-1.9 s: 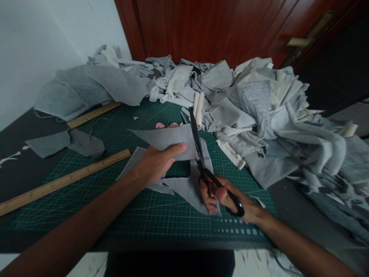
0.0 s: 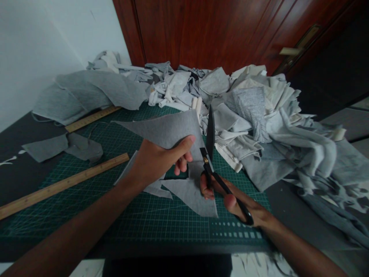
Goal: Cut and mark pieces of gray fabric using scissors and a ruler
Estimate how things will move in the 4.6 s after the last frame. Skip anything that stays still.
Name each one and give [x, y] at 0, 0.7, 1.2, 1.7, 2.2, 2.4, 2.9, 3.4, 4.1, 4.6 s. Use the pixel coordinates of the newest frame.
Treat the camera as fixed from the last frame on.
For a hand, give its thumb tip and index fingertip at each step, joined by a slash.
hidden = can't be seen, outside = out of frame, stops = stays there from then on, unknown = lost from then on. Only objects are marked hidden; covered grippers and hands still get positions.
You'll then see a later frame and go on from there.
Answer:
black tailor scissors: [206, 162] [206, 164] [206, 165] [203, 164] [198, 163] [198, 164] [197, 163] [199, 164] stops
small pointed gray fabric piece: [168, 129] [166, 130] [168, 131] [168, 133] [163, 133] [162, 132] [156, 129] [163, 133] [168, 137] [170, 138]
left hand: [194, 138]/[187, 160] [195, 136]/[189, 162] [195, 138]/[190, 162] [194, 139]/[188, 164] [189, 138]/[184, 163] [188, 138]/[184, 161] [184, 135]/[179, 159] [189, 142]/[181, 164] [194, 146]/[183, 169] [194, 149]/[182, 169]
right hand: [231, 201]/[206, 196] [228, 204]/[204, 196] [225, 206]/[203, 196] [225, 205]/[205, 200] [218, 205]/[205, 201] [214, 205]/[205, 200] [211, 205]/[207, 200] [222, 202]/[206, 200] stops

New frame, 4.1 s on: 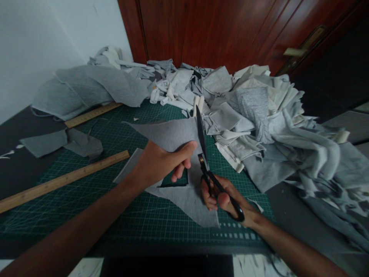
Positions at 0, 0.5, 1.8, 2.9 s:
black tailor scissors: [202, 162] [204, 162] [204, 160] [230, 140]
small pointed gray fabric piece: [170, 134] [172, 135] [172, 135] [190, 150]
left hand: [196, 144]/[185, 167] [196, 147]/[184, 168] [195, 148]/[185, 169] [196, 155]/[194, 151]
right hand: [226, 202]/[207, 199] [227, 202]/[209, 198] [219, 203]/[211, 197] [218, 166]/[223, 167]

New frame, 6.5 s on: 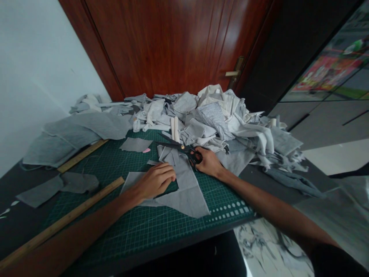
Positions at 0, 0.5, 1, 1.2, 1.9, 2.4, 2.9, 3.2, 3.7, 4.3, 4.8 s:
large gray fabric with rectangular cutout: [184, 185] [184, 185] [184, 185] [184, 185] [184, 185] [181, 175] [177, 173] stops
left hand: [173, 175]/[173, 183] [170, 171]/[174, 177] [168, 173]/[178, 171] [168, 171]/[176, 163] [167, 165]/[166, 151] [160, 156]/[160, 160] [158, 155]/[158, 157] [160, 155]/[157, 153] [161, 156]/[159, 154] [163, 159]/[164, 162] [159, 155]/[159, 153]

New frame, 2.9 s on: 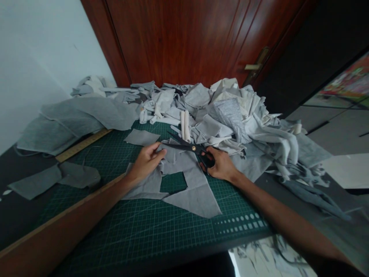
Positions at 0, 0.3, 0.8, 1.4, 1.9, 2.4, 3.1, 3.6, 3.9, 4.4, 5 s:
left hand: [167, 151]/[166, 153] [169, 152]/[166, 149] [170, 154]/[167, 151] [172, 156]/[172, 160] [169, 152]/[168, 149] [167, 149]/[164, 150] [164, 149]/[166, 149] [163, 151]/[164, 150] [163, 150]/[163, 151] [164, 150]/[163, 151] [169, 156]/[169, 159]
right hand: [203, 164]/[204, 157] [205, 166]/[203, 158] [205, 165]/[203, 160] [206, 164]/[204, 161] stops

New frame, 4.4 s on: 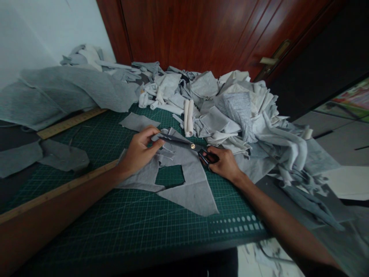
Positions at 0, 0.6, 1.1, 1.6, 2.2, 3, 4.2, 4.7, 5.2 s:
left hand: [163, 140]/[161, 140] [168, 146]/[168, 150] [168, 147]/[167, 151] [167, 146]/[167, 150] [167, 146]/[166, 150] [167, 141]/[166, 143] [164, 134]/[158, 135] [175, 151]/[171, 151] [176, 155]/[175, 152]

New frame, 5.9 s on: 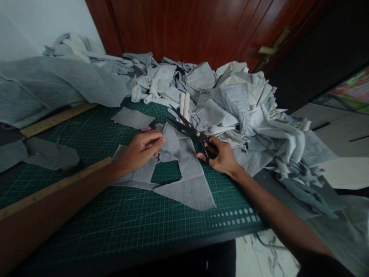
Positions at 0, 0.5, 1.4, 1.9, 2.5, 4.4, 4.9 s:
black tailor scissors: [198, 135] [196, 138] [191, 143] [191, 143] [189, 146] [195, 142] [193, 143]
left hand: [166, 141]/[158, 151] [160, 139]/[154, 154] [158, 136]/[161, 140] [158, 133]/[157, 135] [171, 151]/[164, 155] unknown
right hand: [195, 156]/[206, 149] [196, 160]/[204, 151] [195, 162]/[203, 155] [195, 161]/[203, 155] [193, 165]/[201, 157] [195, 166]/[205, 155] [194, 167]/[202, 156]

